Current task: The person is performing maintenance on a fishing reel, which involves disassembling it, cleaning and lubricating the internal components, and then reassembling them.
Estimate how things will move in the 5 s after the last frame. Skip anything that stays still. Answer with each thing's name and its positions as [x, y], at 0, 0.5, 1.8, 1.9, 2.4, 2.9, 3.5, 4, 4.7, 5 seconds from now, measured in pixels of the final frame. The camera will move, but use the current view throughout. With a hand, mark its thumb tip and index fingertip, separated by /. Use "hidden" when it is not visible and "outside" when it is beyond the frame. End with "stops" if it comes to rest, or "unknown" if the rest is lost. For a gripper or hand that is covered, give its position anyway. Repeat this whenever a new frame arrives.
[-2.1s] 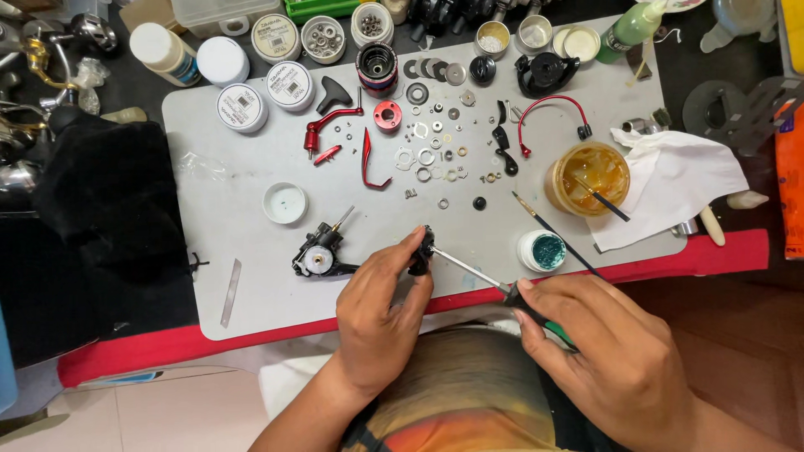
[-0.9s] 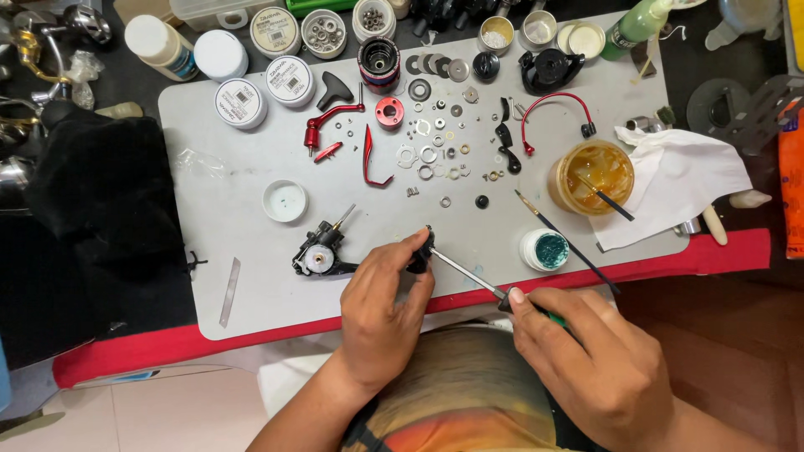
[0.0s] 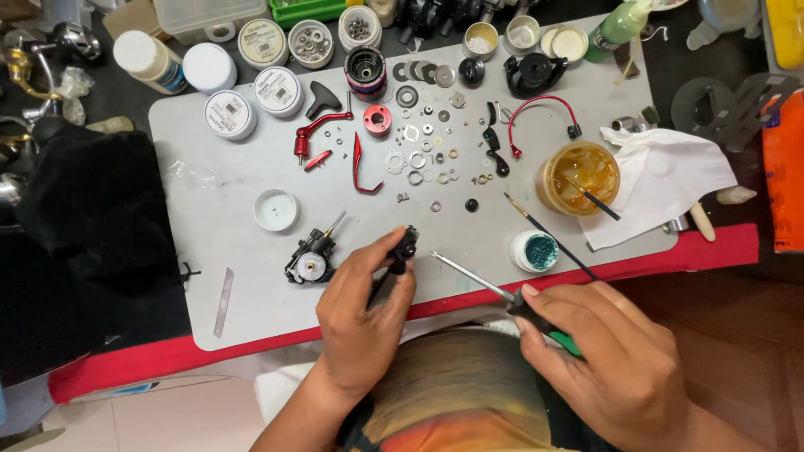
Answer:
green and black screwdriver: [518, 303] [642, 202] [623, 211] stops
black reel side cover: [402, 251] [480, 284] [491, 310] [487, 311] [490, 349] [501, 325] [506, 215] [509, 239] [508, 260] [500, 277]
left hand: [405, 262]/[399, 233] [474, 299]/[469, 245] [487, 327]/[478, 261] [480, 325]/[472, 265] [473, 357]/[472, 297] [498, 346]/[483, 271] [445, 274]/[466, 289] [389, 319]/[414, 323] [203, 321]/[258, 331] [358, 336]/[385, 343]
right hand: [522, 319]/[530, 302] [636, 214]/[653, 179] [546, 285]/[539, 271] [553, 296]/[523, 279] [483, 367]/[501, 324] [496, 340]/[502, 297] [536, 231]/[509, 195] [544, 249]/[517, 211] [551, 258]/[503, 233] [541, 284]/[495, 246]

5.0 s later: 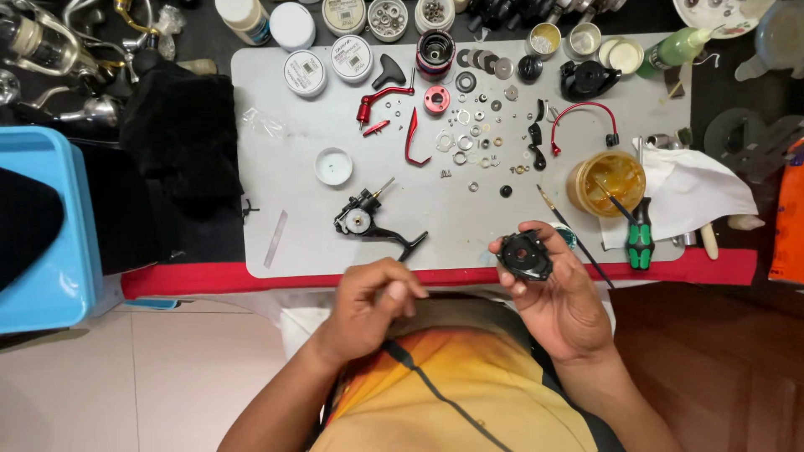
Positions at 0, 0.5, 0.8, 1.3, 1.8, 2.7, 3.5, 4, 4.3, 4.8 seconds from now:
black reel side cover: [524, 256] [469, 270] [446, 280] [420, 263] [418, 257] [425, 258] [427, 260] [434, 263] stops
left hand: [402, 282]/[420, 293] [470, 294]/[469, 239] [452, 306]/[461, 249] [424, 288]/[421, 235] [423, 284]/[419, 226] [430, 284]/[424, 230] [435, 286]/[434, 233] [437, 288]/[438, 236] stops
right hand: [560, 266]/[524, 229] [470, 282]/[476, 257] [453, 284]/[462, 263] [475, 229]/[482, 208] [470, 195]/[469, 189] [475, 206]/[483, 195] [431, 266]/[436, 261] [439, 265]/[449, 246] stops

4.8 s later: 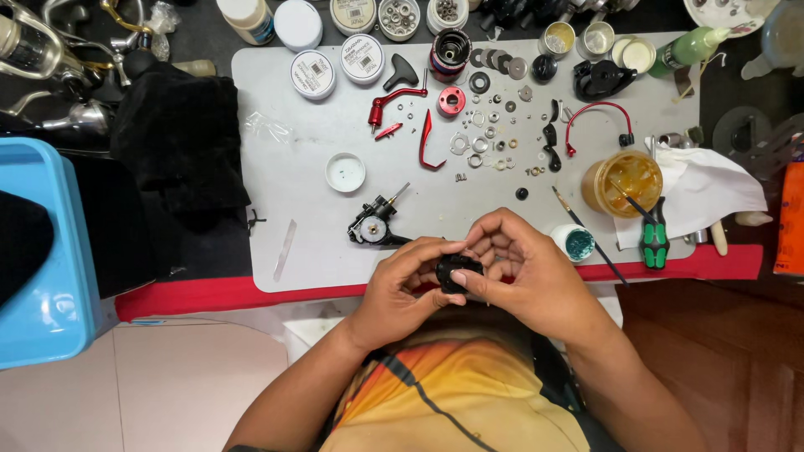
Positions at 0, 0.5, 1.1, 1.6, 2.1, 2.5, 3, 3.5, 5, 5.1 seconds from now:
black reel side cover: [459, 272] [459, 272] [459, 275] [458, 276] [464, 281] [478, 287] [476, 285] [477, 285] [507, 274] [508, 279]
small metal bearing: hidden [455, 273] [454, 277] [452, 277] [457, 279] [469, 285] [466, 284] [468, 284] [499, 268] [499, 273]
left hand: [464, 295]/[463, 244] [463, 295]/[464, 246] [464, 301]/[465, 248] [464, 303]/[464, 247] [470, 305]/[468, 249] [484, 313]/[486, 254] [479, 309]/[487, 246] [476, 306]/[484, 246] [405, 228]/[375, 197] [401, 229]/[376, 199]
right hand: [455, 275]/[468, 248] [481, 259]/[488, 227] [511, 234]/[504, 264] [498, 254]/[493, 281] [509, 251]/[489, 277] [495, 262]/[480, 279] [490, 270]/[465, 265] [497, 272]/[472, 265] [537, 273]/[507, 246] [539, 277]/[508, 249]

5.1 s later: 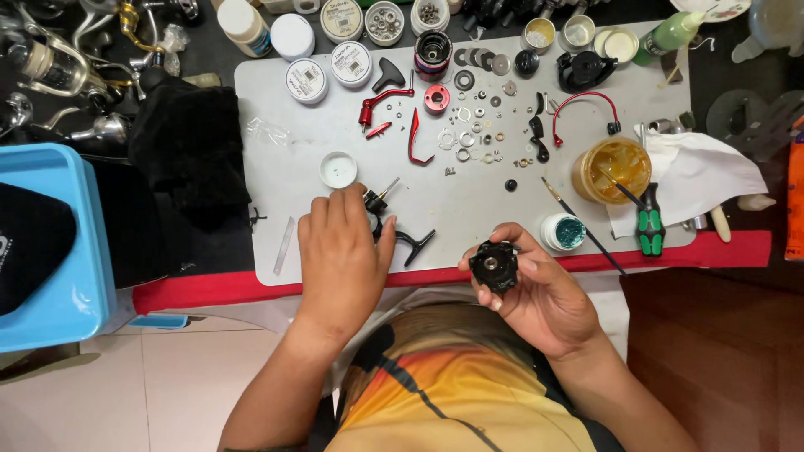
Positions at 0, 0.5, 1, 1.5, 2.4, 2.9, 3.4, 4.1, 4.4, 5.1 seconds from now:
black reel side cover: [494, 266] [504, 266] [525, 250] [523, 245] [509, 240] [502, 252] [507, 275] [515, 248] [510, 246] [504, 232]
black reel body with shaft: [373, 217] [366, 230] [413, 241] [448, 232] [449, 227] [441, 225] [438, 233] [429, 228] [426, 228] [426, 219]
small metal bearing: [490, 264] [501, 263] [521, 248] [519, 243] [507, 237] [499, 248] [504, 247] [511, 245] [506, 243] [501, 229]
left hand: [390, 221]/[364, 193] [379, 226]/[373, 204] [401, 229]/[412, 214] [416, 229]/[450, 197] [467, 248]/[451, 197] [479, 282]/[439, 194] [478, 285]/[435, 205] [397, 224]/[427, 198] [395, 224]/[423, 198] [429, 245]/[425, 186]
right hand: [523, 263]/[494, 238] [534, 264]/[505, 239] [559, 251]/[523, 218] [551, 250]/[517, 218] [537, 242]/[506, 216] [528, 259]/[494, 230] [468, 282]/[471, 278] [538, 219]/[490, 207] [531, 223]/[488, 220] [522, 219]/[482, 205]

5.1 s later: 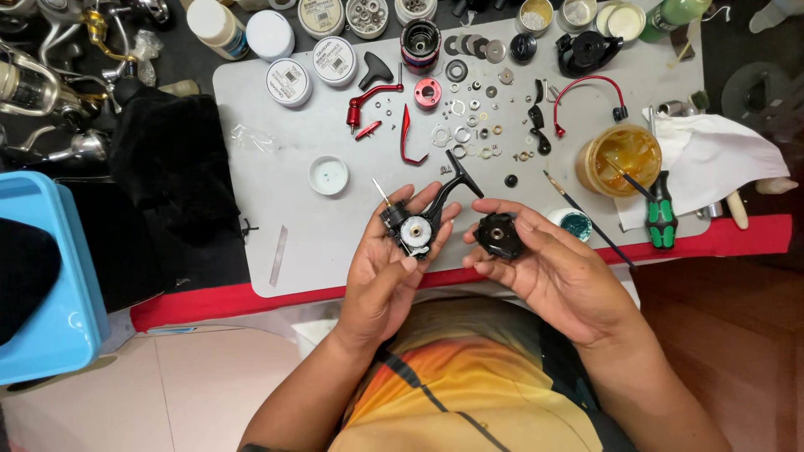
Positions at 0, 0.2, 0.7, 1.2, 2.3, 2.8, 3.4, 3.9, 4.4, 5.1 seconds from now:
black reel side cover: [500, 236] [499, 240] [494, 250] [491, 250] [491, 246] [461, 251] [455, 249] [454, 249] [447, 255] [451, 258]
black reel body with shaft: [416, 227] [416, 225] [414, 228] [416, 227] [430, 231] [452, 236] [450, 240] [450, 242] [447, 248] [450, 252]
left hand: [420, 257]/[413, 192] [420, 249]/[409, 187] [420, 256]/[408, 196] [411, 255]/[410, 194] [425, 252]/[422, 200] [418, 242]/[441, 209] [419, 255]/[443, 222] [438, 250]/[438, 228] [442, 271]/[443, 212] [451, 284]/[460, 225]
right hand: [518, 223]/[476, 207] [521, 229]/[484, 210] [509, 243]/[475, 228] [509, 242]/[478, 225] [510, 254]/[482, 225] [452, 259]/[471, 232] [449, 258]/[470, 233] [450, 262]/[475, 231] [459, 268]/[458, 237] [464, 272]/[469, 242]

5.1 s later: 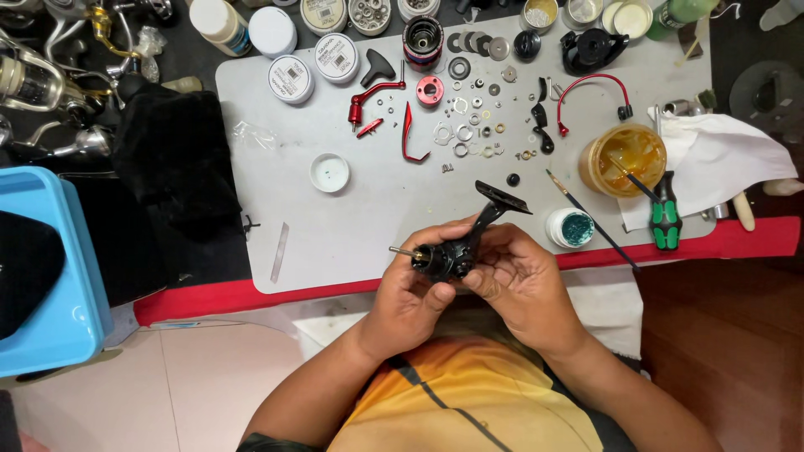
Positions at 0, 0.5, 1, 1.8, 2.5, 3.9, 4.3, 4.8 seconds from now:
black reel side cover: [452, 259] [439, 252] [394, 218] [374, 206] [368, 205] [434, 220] [444, 232] [440, 237]
black reel body with shaft: [451, 252] [438, 246] [391, 210] [373, 201] [367, 200] [438, 213] [448, 228] [445, 235]
left hand: [451, 285]/[461, 225] [438, 265]/[442, 221] [389, 229]/[391, 188] [376, 213]/[370, 176] [363, 211]/[368, 172] [467, 226]/[446, 155] [473, 238]/[455, 162] [469, 244]/[446, 166]
right hand: [465, 272]/[471, 242] [454, 272]/[459, 240] [453, 264]/[453, 254] [437, 175]/[440, 166] [426, 168]/[443, 170] [450, 217]/[457, 205] [459, 217]/[455, 212] [450, 218]/[455, 215]

